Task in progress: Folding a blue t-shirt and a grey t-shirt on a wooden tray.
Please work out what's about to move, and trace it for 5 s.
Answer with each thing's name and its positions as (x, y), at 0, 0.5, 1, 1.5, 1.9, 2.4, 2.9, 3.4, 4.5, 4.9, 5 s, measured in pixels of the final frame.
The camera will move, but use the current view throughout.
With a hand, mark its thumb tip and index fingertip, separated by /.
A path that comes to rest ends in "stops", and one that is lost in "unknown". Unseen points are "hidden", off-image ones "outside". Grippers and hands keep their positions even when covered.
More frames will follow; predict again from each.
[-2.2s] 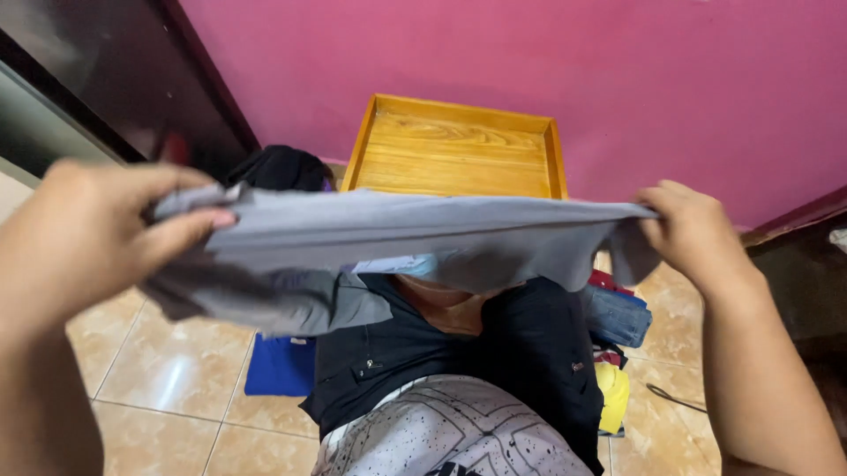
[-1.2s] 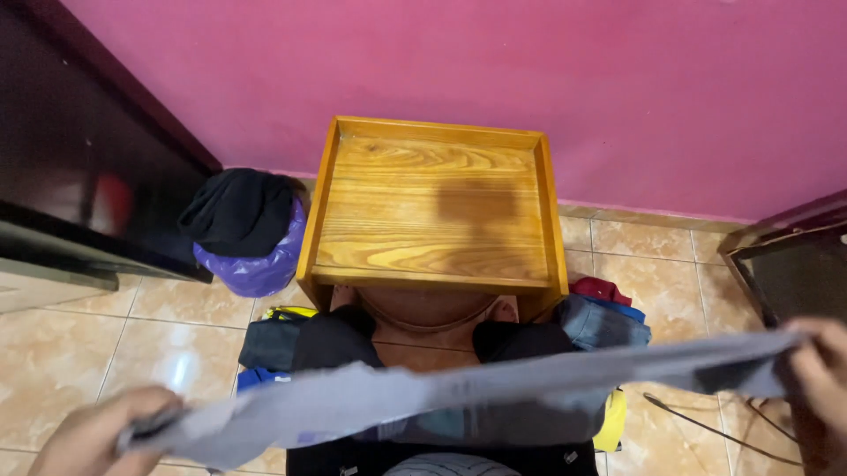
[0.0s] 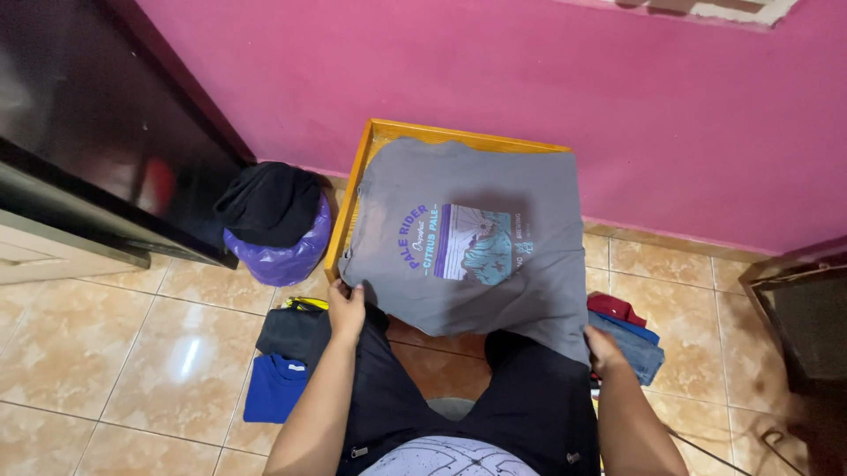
grey printed t-shirt: (466, 242) (474, 248) (488, 270) (482, 271) (481, 260) (474, 247) (470, 249) (470, 254) (483, 260) (478, 250) (478, 246)
left hand: (361, 286)/(342, 280) (367, 278)/(357, 278) (350, 296)/(354, 292) (361, 299)/(354, 286) (438, 233)/(427, 213) (425, 227)/(409, 206) (423, 225)/(408, 204) (425, 226)/(400, 199) (416, 166)/(402, 154) (413, 159)/(408, 151) (405, 169)/(403, 157)
right hand: (571, 319)/(576, 325) (627, 323)/(633, 323) (713, 350)/(718, 345) (647, 381)/(645, 379) (591, 302)/(602, 296) (498, 235)/(506, 212) (457, 206)/(460, 182) (512, 187)/(521, 170) (578, 184)/(580, 177) (592, 188)/(592, 179) (599, 196)/(598, 189)

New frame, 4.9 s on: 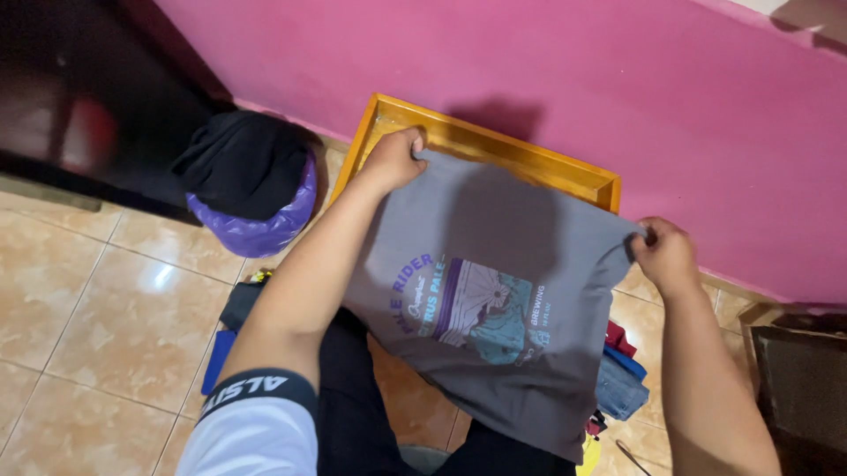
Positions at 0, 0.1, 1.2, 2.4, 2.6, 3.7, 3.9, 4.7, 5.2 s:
grey printed t-shirt: (483, 291) (486, 295) (474, 333) (471, 319) (473, 318) (500, 324) (502, 312) (478, 314) (471, 308)
left hand: (423, 167)/(419, 154) (412, 185)/(411, 169) (358, 303)/(356, 289) (369, 342)/(366, 337) (370, 340)/(373, 337) (374, 245)/(381, 236) (374, 261)/(378, 243) (451, 317)/(445, 287) (405, 312)/(379, 268)
right hand: (634, 239)/(636, 226) (643, 259)/(644, 248) (602, 376)/(611, 364) (581, 433)/(575, 436) (579, 431)/(576, 428) (738, 377)/(741, 372) (688, 369)/(699, 361) (600, 322)/(608, 307) (588, 332)/(603, 321)

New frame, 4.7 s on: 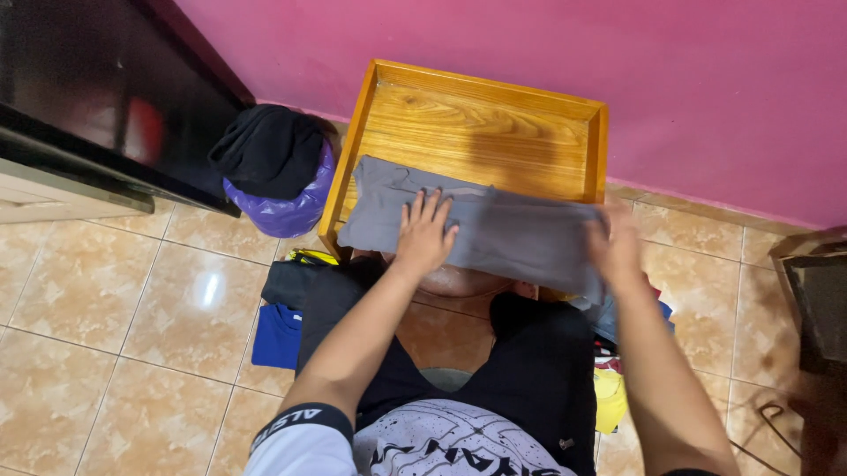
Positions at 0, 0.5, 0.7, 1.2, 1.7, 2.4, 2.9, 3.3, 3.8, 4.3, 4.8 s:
grey printed t-shirt: (479, 227) (475, 229) (474, 231) (474, 228) (481, 230) (568, 215) (469, 218) (469, 218) (462, 219) (488, 224) (488, 219)
left hand: (454, 228)/(447, 204) (414, 230)/(389, 199) (417, 230)/(390, 199) (417, 230)/(392, 198) (415, 230)/(390, 198) (453, 230)/(439, 200) (402, 189)/(400, 194) (399, 217)/(390, 195) (423, 276)/(432, 251) (449, 263)/(447, 247) (486, 250)/(481, 227)
right hand: (594, 223)/(599, 208) (588, 243)/(602, 232) (622, 290)/(610, 300) (598, 273)/(590, 272) (640, 262)/(617, 253) (732, 194)/(733, 186) (424, 273)/(428, 241) (516, 231)/(527, 216) (538, 237)/(559, 219) (562, 230)/(567, 218) (547, 213)/(558, 197)

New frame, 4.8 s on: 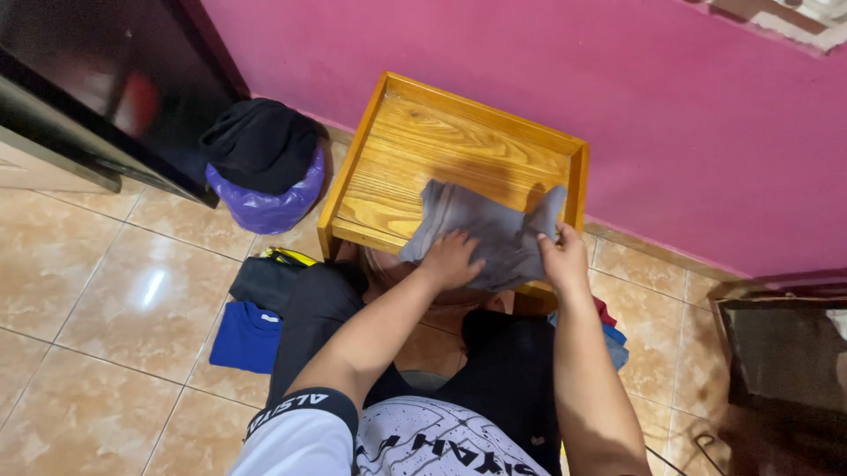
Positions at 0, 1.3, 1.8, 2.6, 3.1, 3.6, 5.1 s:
grey printed t-shirt: (486, 235) (462, 233) (460, 232) (458, 230) (458, 229) (468, 239) (480, 235)
left hand: (482, 264)/(478, 243) (457, 227)/(454, 201) (469, 229)/(464, 206) (470, 228)/(464, 204) (471, 264)/(467, 237) (450, 279)/(458, 247) (457, 269)/(470, 258)
right hand: (540, 235)/(550, 222) (461, 244)/(469, 224) (462, 231)/(473, 203) (460, 230)/(467, 205) (468, 230)/(477, 208) (489, 237)/(498, 223) (499, 285)/(501, 254)

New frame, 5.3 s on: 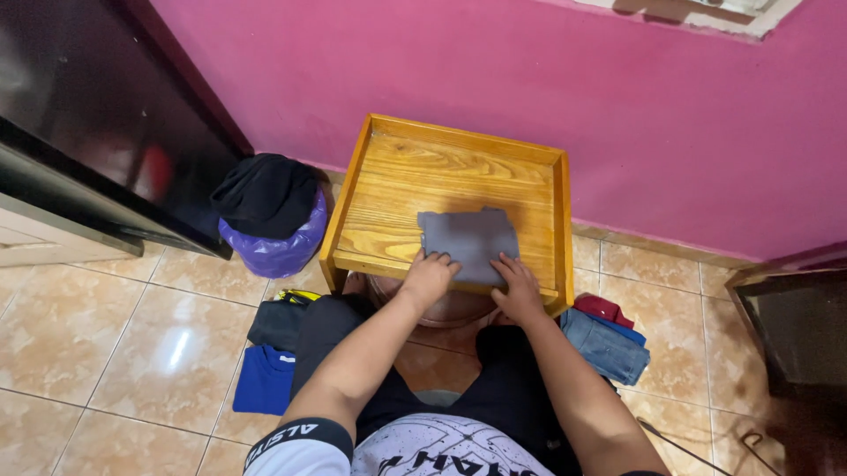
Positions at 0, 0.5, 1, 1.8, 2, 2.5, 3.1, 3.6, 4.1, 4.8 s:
grey printed t-shirt: (468, 246) (453, 256) (483, 258) (435, 278) (435, 278) (446, 275) (451, 276) (452, 272) (452, 275) (454, 284)
left hand: (448, 273)/(458, 268) (425, 291)/(438, 271) (463, 261)/(465, 242) (417, 285)/(418, 291) (400, 280)/(375, 279) (413, 290)/(405, 287) (418, 269)/(404, 265) (409, 260)/(407, 257) (418, 279)/(411, 282) (428, 288)/(419, 282)
right hand: (494, 290)/(489, 262) (485, 292)/(474, 273) (508, 282)/(526, 261) (465, 299)/(473, 288) (468, 303)/(476, 286) (474, 281)/(490, 265) (485, 280)/(500, 267) (493, 268)/(496, 259) (498, 272)/(499, 266) (488, 286)/(501, 288)

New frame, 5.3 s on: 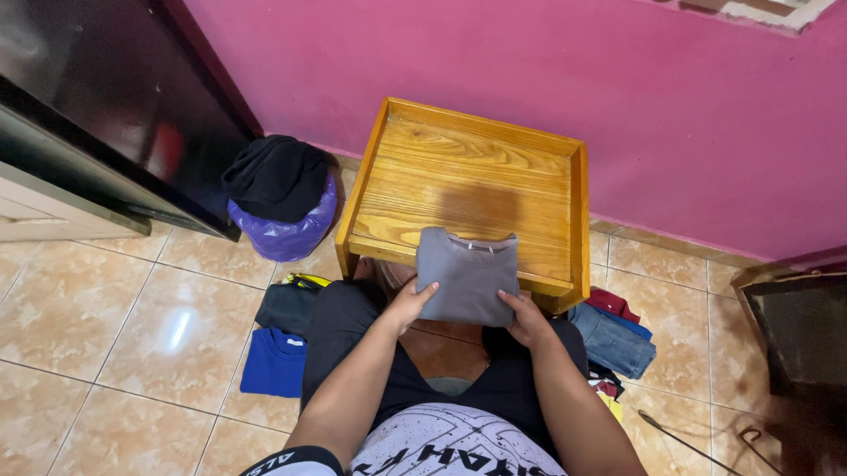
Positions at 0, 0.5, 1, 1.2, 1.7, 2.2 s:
grey printed t-shirt: (466, 279) (464, 286) (464, 291) (463, 293) (466, 297) (462, 287)
left hand: (441, 280)/(435, 275) (439, 287)/(430, 283) (437, 288)/(426, 285) (438, 291)/(428, 283) (438, 300)/(429, 285) (455, 292)/(436, 294)
right hand: (496, 288)/(496, 284) (490, 298)/(494, 286) (480, 313)/(490, 289) (481, 315)/(491, 289) (486, 316)/(493, 296) (470, 308)/(478, 289)

